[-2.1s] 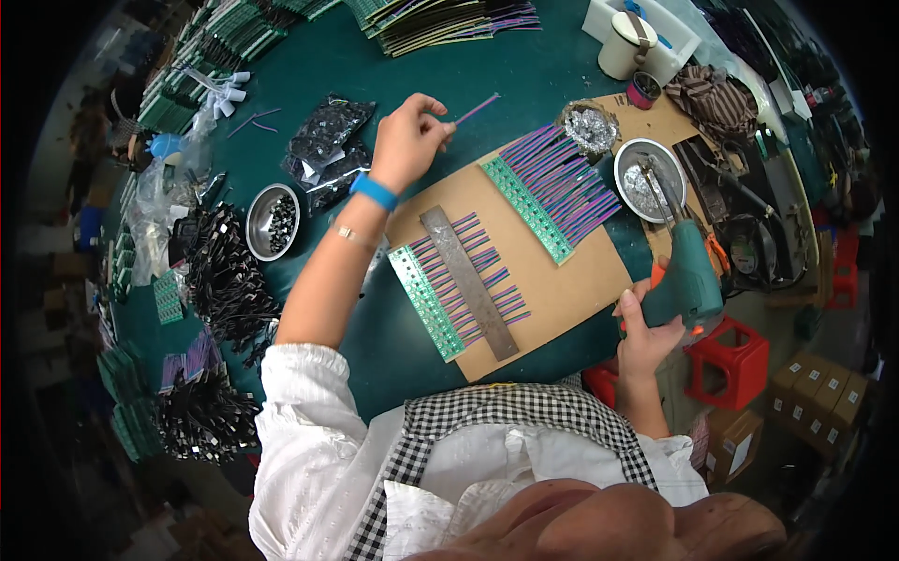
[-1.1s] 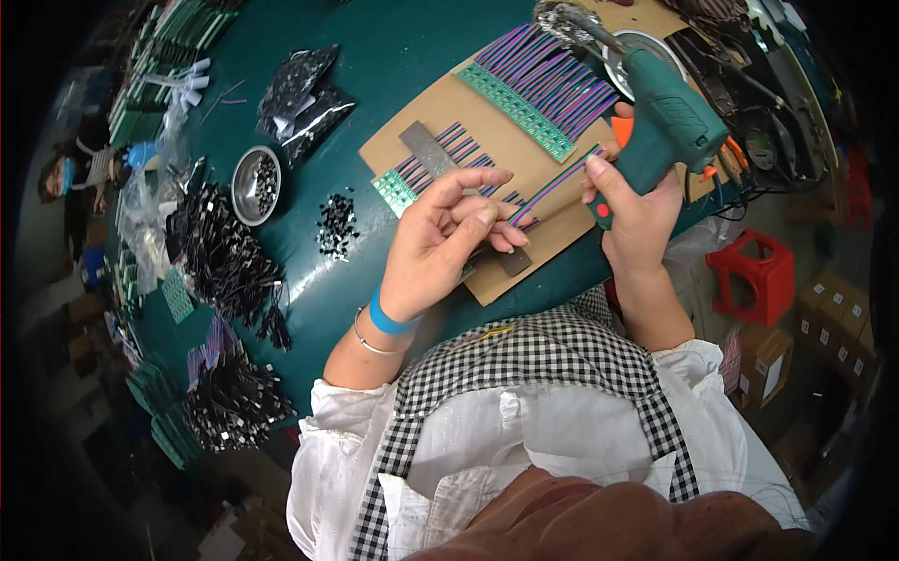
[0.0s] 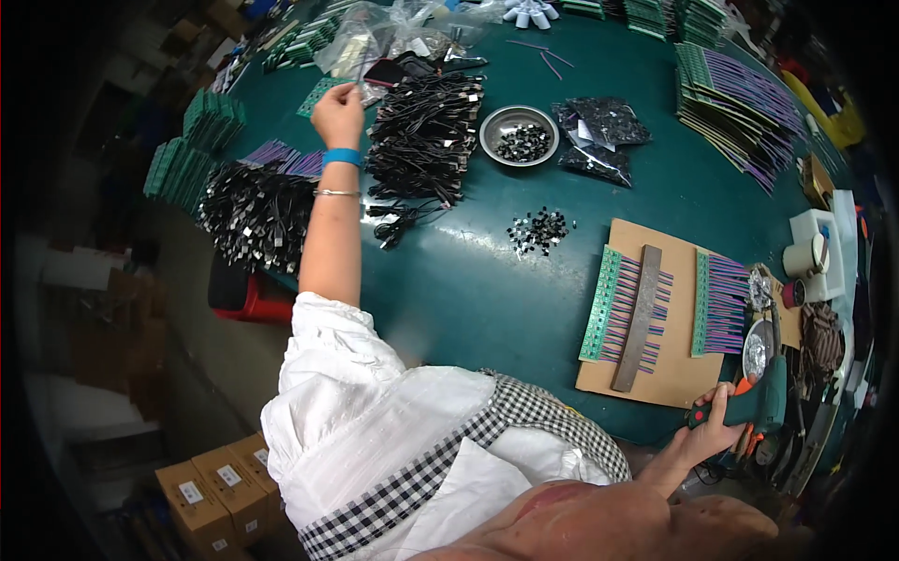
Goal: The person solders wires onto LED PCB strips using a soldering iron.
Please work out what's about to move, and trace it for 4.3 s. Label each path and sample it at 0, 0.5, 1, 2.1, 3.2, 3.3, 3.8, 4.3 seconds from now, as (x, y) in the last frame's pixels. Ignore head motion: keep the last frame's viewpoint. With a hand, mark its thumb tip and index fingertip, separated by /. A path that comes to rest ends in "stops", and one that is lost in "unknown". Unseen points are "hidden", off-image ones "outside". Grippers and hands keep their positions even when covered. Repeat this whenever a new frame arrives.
green soldering gun: (766, 397) (768, 415) (775, 434) (726, 379) (675, 337) (667, 333) (664, 322) (664, 330)
short pink and blue ribbon wire: (361, 67) (463, 42) hidden (516, 93) stops
small black electronic component: hidden hidden hidden (564, 201) (610, 354) stops
left hand: (355, 89)/(353, 86) (462, 63)/(460, 59) (515, 89)/(509, 80) (566, 202)/(565, 199) (603, 352)/(608, 344) stops
right hand: (724, 385)/(749, 374) (725, 395)/(751, 387) (738, 415)/(760, 412) (683, 381)/(712, 367) (621, 361)/(641, 336) (614, 359)/(635, 335) (613, 354)/(635, 323) (612, 355)/(627, 339)

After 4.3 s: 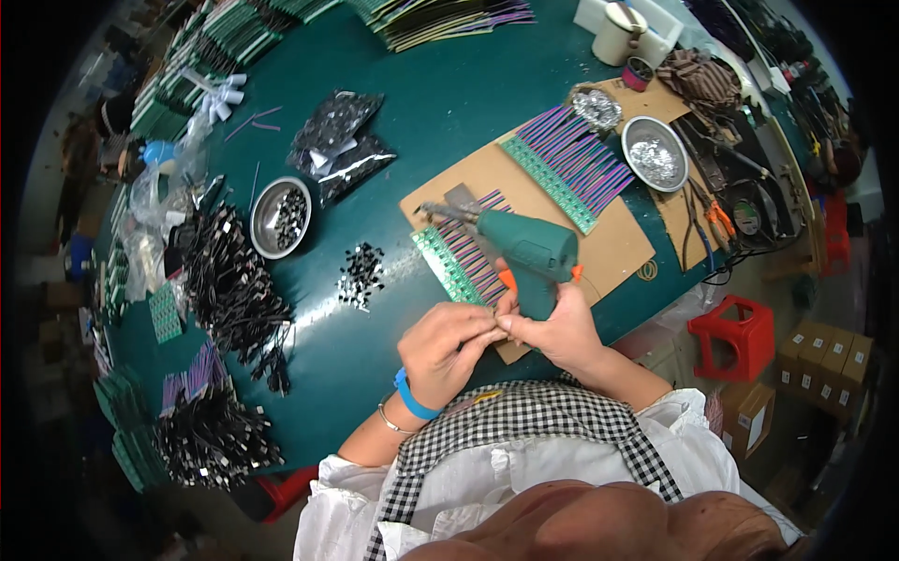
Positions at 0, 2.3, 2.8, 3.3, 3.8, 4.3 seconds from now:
green soldering gun: (531, 248) (624, 226) (595, 238) (570, 257) (563, 255) (560, 256)
small black electronic component: (499, 324) (418, 249) stops
left hand: (499, 330)/(491, 320) (422, 246)/(422, 255) stops
right hand: (503, 319)/(505, 290) (587, 274)/(601, 225) (568, 308)/(573, 249) (542, 320)/(536, 277) (537, 316)/(534, 278) (533, 315)/(537, 278)

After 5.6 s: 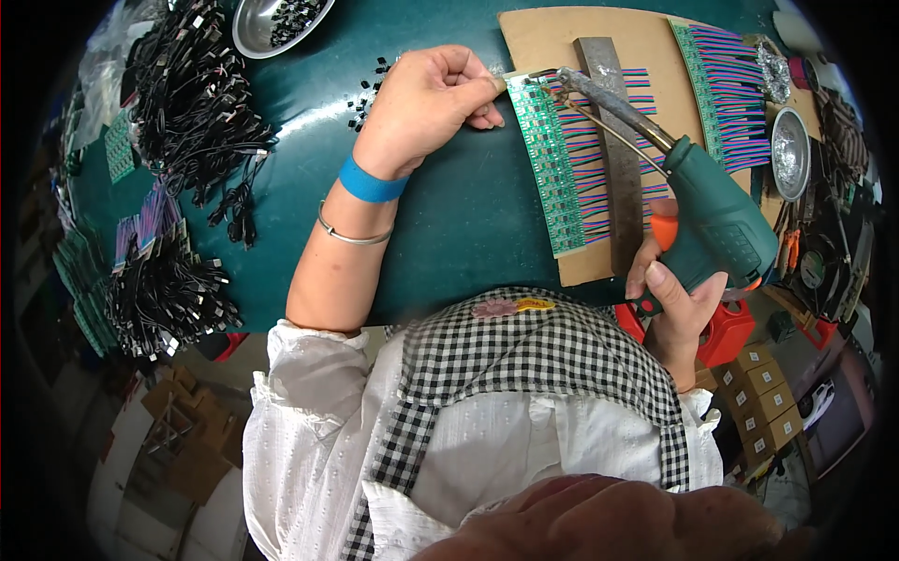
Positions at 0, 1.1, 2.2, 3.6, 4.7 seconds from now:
green soldering gun: (718, 213) (787, 240) (665, 192) (694, 223) (702, 226)
small black electronic component: hidden (361, 59) (596, 255) (507, 99) (506, 97)
right hand: (649, 262)/(665, 201) (744, 245)/(759, 213) (593, 246)/(616, 185) (633, 273)/(647, 213) (633, 279)/(647, 224)

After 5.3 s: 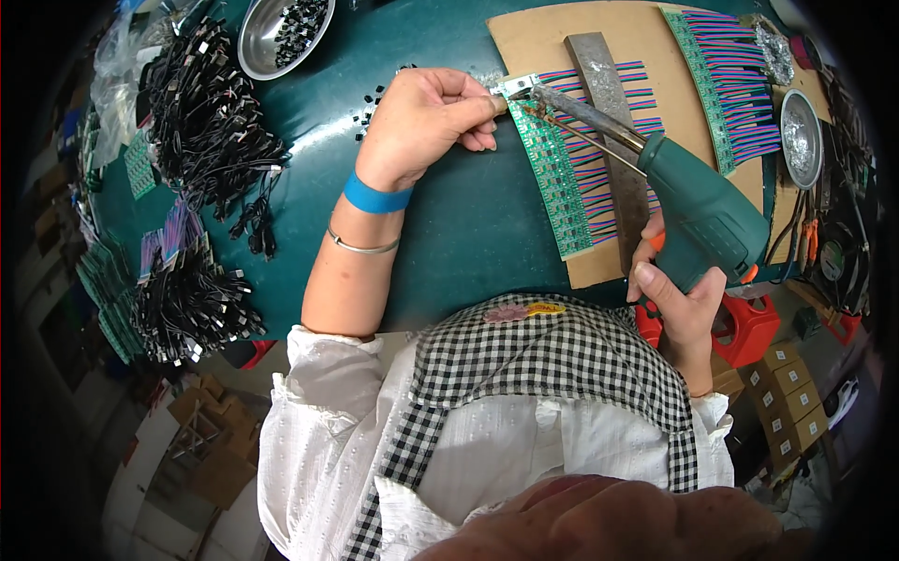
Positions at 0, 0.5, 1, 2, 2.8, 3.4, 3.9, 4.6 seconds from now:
green soldering gun: (705, 209) (706, 211) (710, 221) (822, 265) (792, 243) (715, 199) (695, 208) (741, 229)
small black electronic component: hidden hidden hidden hidden (411, 81) (591, 272) (605, 282) (512, 119)
left hand: (499, 100)/(497, 110) (500, 98)/(500, 108) (500, 99)/(499, 109) (474, 102)/(471, 111) (407, 84)/(396, 83) (576, 266)/(579, 262) (596, 294)/(606, 286) (512, 117)/(509, 126)
right hand: (639, 270)/(654, 215) (642, 262)/(658, 234) (647, 275)/(662, 229) (788, 250)/(799, 234) (733, 272)/(746, 207) (635, 262)/(655, 184) (613, 287)/(629, 217) (667, 276)/(678, 206)

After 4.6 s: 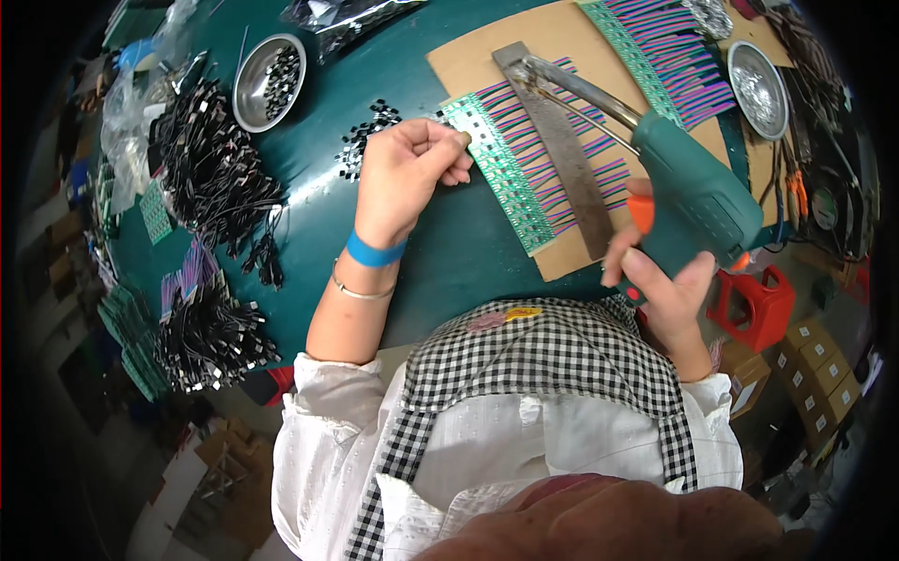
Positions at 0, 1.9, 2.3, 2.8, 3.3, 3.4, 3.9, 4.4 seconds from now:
green soldering gun: (695, 188) (652, 203) (651, 211) (654, 198) (694, 194) (725, 197) (814, 216) (780, 206)
left hand: (465, 136)/(467, 145) (460, 133)/(464, 142) (461, 131)/(464, 142) (463, 132)/(464, 142) (458, 129)/(461, 138) (460, 130)/(463, 138) (440, 134)/(442, 141) (386, 134)/(376, 132)
right hand: (626, 249)/(631, 183) (598, 267)/(610, 222) (599, 272)/(609, 237) (599, 260)/(611, 209) (633, 258)/(642, 203) (659, 254)/(667, 192) (774, 212)/(786, 195) (736, 218)/(753, 184)

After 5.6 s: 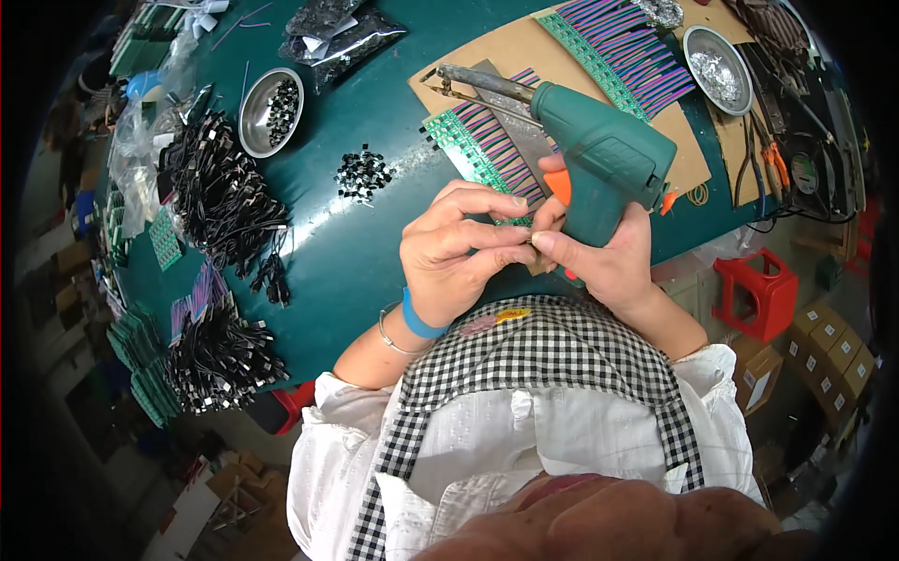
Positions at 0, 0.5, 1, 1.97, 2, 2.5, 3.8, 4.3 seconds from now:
green soldering gun: (607, 154) (599, 170) (654, 189) (625, 198) (625, 198) (626, 202) (788, 168) (847, 200)
small black electronic component: (531, 238) (535, 246) (453, 158) (455, 155) (455, 156) (456, 155) (439, 162) (453, 155)
left hand: (531, 254)/(522, 230) (520, 251)/(522, 247) (448, 157)/(450, 165) (453, 156)/(456, 166) (453, 155)/(456, 165) (453, 156)/(457, 164) (429, 162)/(435, 166) (374, 169)/(370, 165)
right hand: (543, 233)/(548, 161) (546, 248)/(549, 181) (611, 252)/(614, 194) (583, 260)/(589, 218) (583, 259)/(589, 219) (584, 263)/(590, 229) (745, 175)/(760, 163) (790, 209)/(811, 165)

